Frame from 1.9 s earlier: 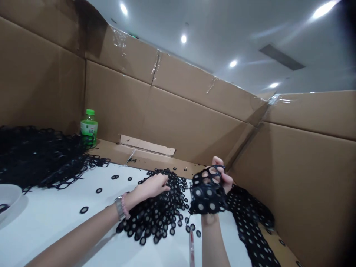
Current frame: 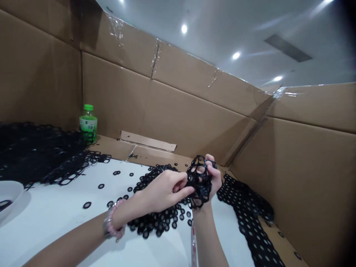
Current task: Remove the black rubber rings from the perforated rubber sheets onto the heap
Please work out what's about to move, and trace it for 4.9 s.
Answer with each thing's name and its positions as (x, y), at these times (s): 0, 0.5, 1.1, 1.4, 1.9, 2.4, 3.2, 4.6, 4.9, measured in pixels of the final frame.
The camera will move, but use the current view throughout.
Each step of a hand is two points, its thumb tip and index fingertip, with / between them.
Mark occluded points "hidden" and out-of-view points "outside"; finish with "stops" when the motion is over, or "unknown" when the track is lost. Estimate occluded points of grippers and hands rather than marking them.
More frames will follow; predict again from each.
black perforated rubber sheet: (199, 182) (236, 191) (200, 195) (182, 187) (180, 186) (181, 200) (189, 182) (177, 181) (182, 179)
left hand: (192, 190)/(178, 192) (178, 174)/(171, 184) (184, 170)/(179, 182) (177, 170)/(171, 179) (173, 166)/(178, 170) (181, 178)/(172, 185) (177, 164)/(166, 171) (174, 165)/(169, 175) (178, 169)/(172, 172)
right hand: (208, 166)/(211, 159) (254, 175)/(258, 172) (217, 173)/(213, 156) (192, 190)/(184, 171) (184, 178)/(181, 176) (186, 180)/(183, 177) unknown

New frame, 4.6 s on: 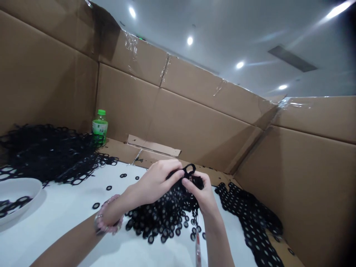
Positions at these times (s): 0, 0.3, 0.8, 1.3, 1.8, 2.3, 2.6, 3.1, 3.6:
black perforated rubber sheet: (186, 185) (191, 184) (215, 188) (203, 187) (197, 182) (216, 195) (212, 190) (201, 188) (198, 184)
left hand: (184, 170)/(178, 179) (187, 174)/(181, 176) (170, 163)/(164, 171) (178, 167)/(175, 171) (187, 177)/(182, 181) (170, 155)/(165, 167) (173, 187)/(169, 191) (191, 191)/(177, 194) (186, 179)/(183, 186)
right hand: (185, 181)/(188, 176) (188, 178)/(189, 176) (221, 169)/(217, 169) (203, 176)/(203, 168) (189, 179)/(195, 173) (220, 180)/(221, 177) (208, 181)/(212, 180) (195, 187)/(200, 181) (190, 182)/(196, 177)

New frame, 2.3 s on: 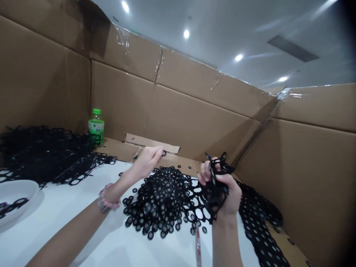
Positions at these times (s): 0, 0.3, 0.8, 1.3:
black perforated rubber sheet: (211, 189) (207, 185) (195, 183) (193, 179)
left hand: (165, 151)/(161, 163) (171, 183)/(167, 187) (185, 186)/(171, 190) (181, 175)/(178, 181)
right hand: (215, 174)/(216, 171) (203, 176)/(208, 175) (189, 182)/(194, 176) (185, 178)/(191, 172)

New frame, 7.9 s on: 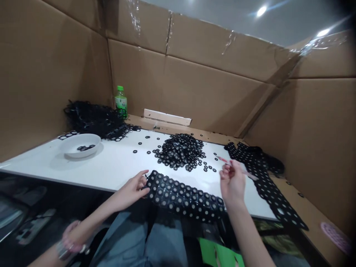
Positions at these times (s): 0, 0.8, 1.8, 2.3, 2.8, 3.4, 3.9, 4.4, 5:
black perforated rubber sheet: (185, 198) (179, 194) (189, 182) (190, 182) (188, 184) (187, 188) (186, 186) (188, 180) (191, 180)
pink pen-shaped craft knife: (237, 168) (216, 197) (220, 171) (219, 171) (220, 181) (220, 199) (222, 197) (223, 180) (222, 169)
left hand: (152, 185)/(151, 172) (183, 173)/(193, 174) (181, 152)/(193, 149) (192, 141)/(198, 140) (197, 142)/(204, 141) (179, 176)/(185, 183) (173, 168)/(175, 176) (192, 145)/(193, 147) (190, 134)/(202, 135)
right hand: (233, 160)/(233, 162) (207, 208)/(208, 194) (214, 180)/(219, 175) (214, 180)/(220, 175) unknown

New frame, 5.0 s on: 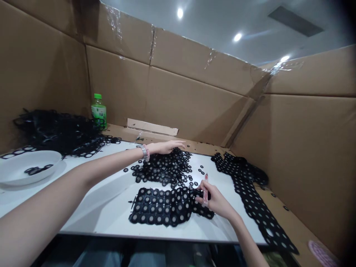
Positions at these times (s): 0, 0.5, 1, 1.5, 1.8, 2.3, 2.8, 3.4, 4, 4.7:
black perforated rubber sheet: (171, 205) (180, 216) (176, 228) (165, 225) (165, 224) (165, 223) (166, 223) (164, 221) (162, 221) (161, 220)
pink pen-shaped craft knife: (205, 190) (216, 189) (221, 199) (218, 182) (159, 182) (159, 197) (156, 200) (162, 199) (154, 204) (163, 197)
left hand: (172, 148)/(185, 149) (157, 217)/(160, 205) (140, 217)/(129, 218) (134, 210)/(134, 211) (132, 210)/(122, 218) (129, 206)/(123, 216) (130, 206)/(125, 215) (125, 215)/(129, 203) (124, 213)/(121, 201) (124, 223)/(125, 206)
right hand: (197, 198)/(206, 193) (201, 209)/(209, 195) (211, 212)/(222, 204) (223, 172)/(203, 169) (154, 175)/(155, 179) (139, 197)/(147, 202) (137, 202)/(143, 207) (140, 197)/(149, 204) (134, 207)/(139, 213) (144, 193)/(153, 199)

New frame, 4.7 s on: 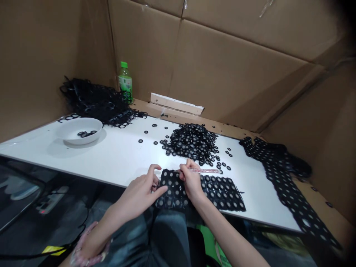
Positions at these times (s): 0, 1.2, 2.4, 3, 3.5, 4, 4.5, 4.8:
pink pen-shaped craft knife: (199, 171) (186, 176) (197, 177) (189, 177) (191, 174) (199, 163) (195, 162) (194, 163)
left hand: (166, 187)/(163, 173) (162, 175)/(158, 167) (163, 184)/(155, 193) (160, 183)/(152, 192) (160, 182)/(150, 193) (172, 170)/(170, 168) (172, 164)/(170, 168) (171, 165)/(171, 168)
right hand: (180, 165)/(188, 171) (169, 174)/(175, 180) (176, 167)/(184, 177) (167, 179)/(174, 183) (171, 174)/(180, 180) (188, 151)/(186, 160) (179, 162)/(185, 165) (177, 161)/(183, 166)

